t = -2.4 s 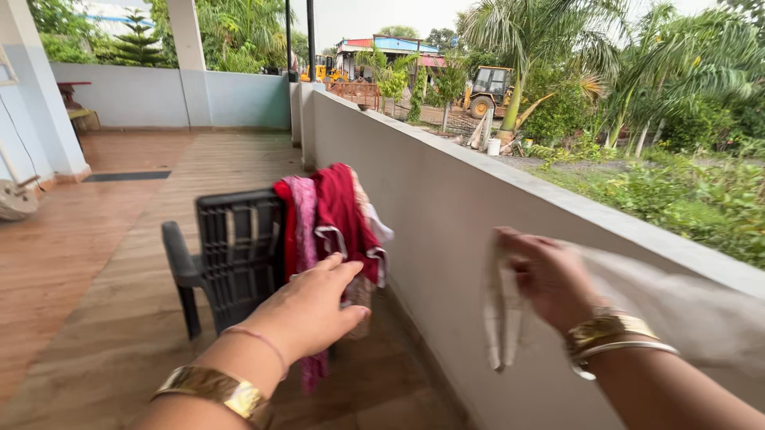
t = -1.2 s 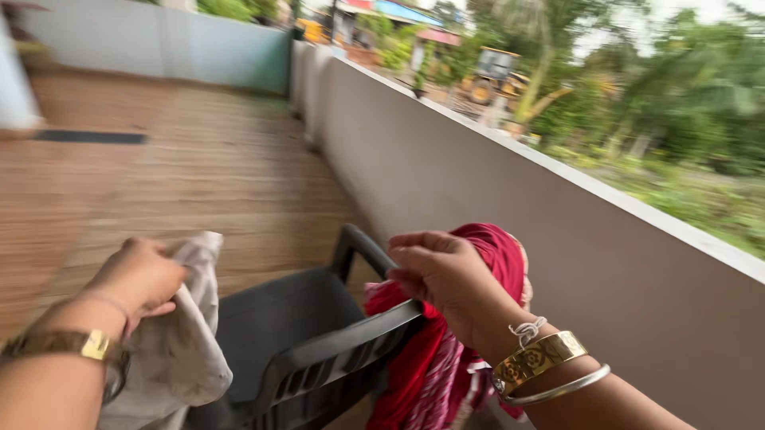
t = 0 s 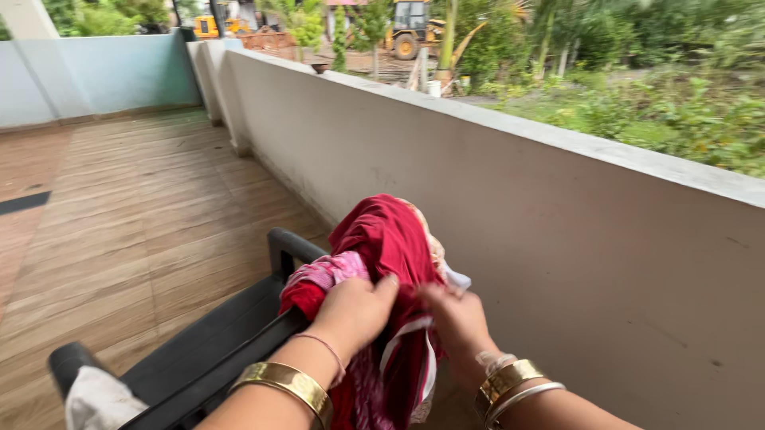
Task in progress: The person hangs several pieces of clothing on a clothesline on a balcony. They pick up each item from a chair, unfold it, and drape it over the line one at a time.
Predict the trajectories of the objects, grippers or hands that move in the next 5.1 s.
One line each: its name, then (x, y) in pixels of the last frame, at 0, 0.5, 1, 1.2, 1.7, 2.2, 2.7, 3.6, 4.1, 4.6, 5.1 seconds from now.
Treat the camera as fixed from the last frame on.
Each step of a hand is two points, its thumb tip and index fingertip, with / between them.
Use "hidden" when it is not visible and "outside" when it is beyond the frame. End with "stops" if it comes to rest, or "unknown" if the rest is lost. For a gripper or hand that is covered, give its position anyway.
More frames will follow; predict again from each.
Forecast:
maroon polo shirt with striped trim: (394, 281) (465, 284) (687, 269) (750, 206) outside outside outside outside outside outside outside
left hand: (398, 279)/(386, 293) (424, 124)/(444, 136) (623, 148)/(591, 202) (584, 201)/(513, 158) (501, 278)/(488, 245) outside outside outside outside outside outside
right hand: (416, 290)/(408, 296) (514, 314)/(475, 351) outside/(742, 137) outside outside outside outside outside unknown

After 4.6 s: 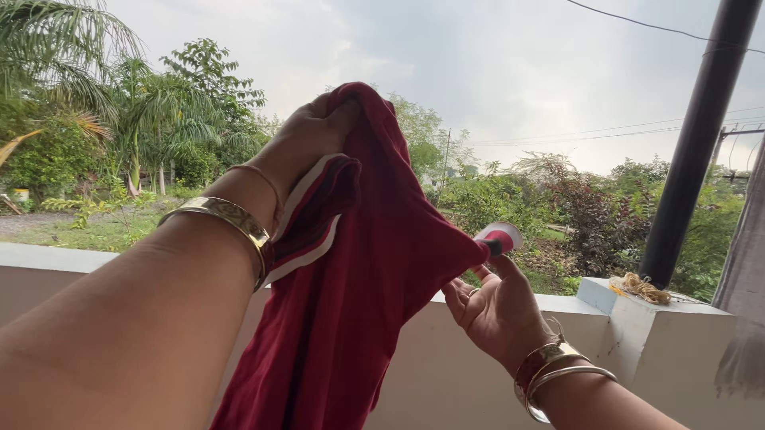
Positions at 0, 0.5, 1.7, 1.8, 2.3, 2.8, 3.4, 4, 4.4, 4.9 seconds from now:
maroon polo shirt with striped trim: (353, 281) (347, 307) (375, 357) (373, 340) (359, 320) (357, 358) (357, 343) (377, 343) (400, 350) (398, 336)
left hand: (358, 104)/(364, 104) (354, 122)/(363, 117) (298, 298)/(307, 297) (288, 268)/(285, 264) (245, 214)/(234, 203) (384, 297)/(370, 314) (368, 306)/(362, 318) (334, 299)/(330, 308) (226, 341)/(197, 374) (262, 261)/(247, 261)
right hand: (465, 266)/(450, 268) (373, 397)/(372, 369) (587, 239)/(562, 236) (583, 209)/(558, 209) (435, 199)/(426, 194) (447, 348)/(467, 360) (475, 262)/(474, 272) (504, 288)/(495, 299) (514, 304)/(502, 295) (444, 296)/(436, 282)

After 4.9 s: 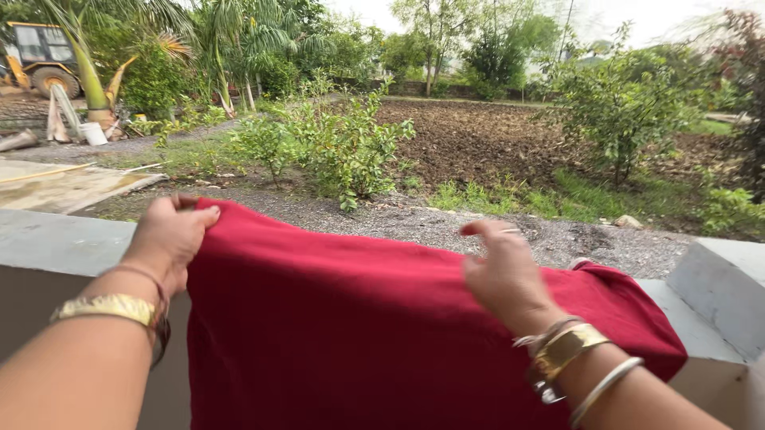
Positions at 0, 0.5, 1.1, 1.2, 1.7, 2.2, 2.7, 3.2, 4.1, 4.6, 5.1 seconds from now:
maroon polo shirt with striped trim: (394, 322) (386, 342) (355, 326) stops
beige and orange floral garment: hidden hidden outside outside outside outside outside hidden outside outside (58, 414)
left hand: (215, 204)/(204, 202) (257, 250)/(256, 238) (132, 361)/(107, 346) (13, 412)/outside outside outside outside outside (34, 154)/(102, 198) outside (123, 136)/(166, 154)
right hand: (480, 255)/(469, 231) (437, 295)/(426, 279) (249, 335)/(242, 307) (165, 379)/(157, 351) outside outside outside outside (95, 299)/(114, 294) (129, 115)/(74, 109) (323, 268)/(307, 298)

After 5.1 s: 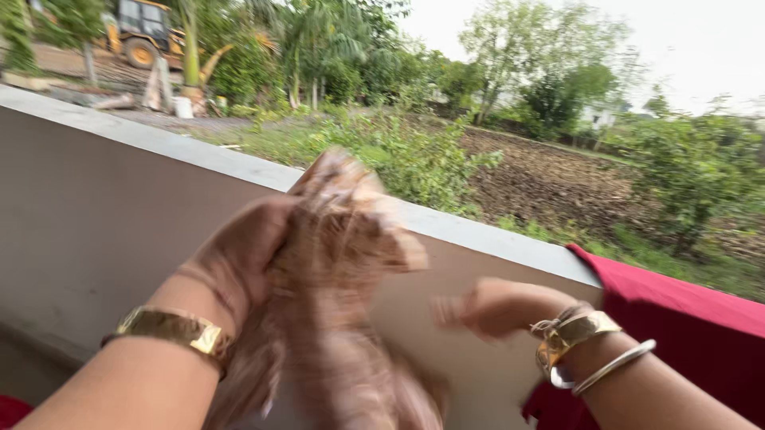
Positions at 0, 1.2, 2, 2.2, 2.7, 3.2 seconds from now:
beige and orange floral garment: (335, 299) (281, 251) (231, 292) (312, 366) (444, 364) (458, 320)
left hand: (368, 120)/(374, 138) (212, 37)/(286, 75) outside/(66, 108) (93, 199)/(155, 179) (190, 193)/(208, 188) (313, 234)/(334, 252)
right hand: (460, 259)/(437, 280) (380, 226)/(350, 247) (496, 89)/(478, 92) (508, 100)/(489, 96) (630, 213)/(640, 199) (737, 190)/(753, 200)

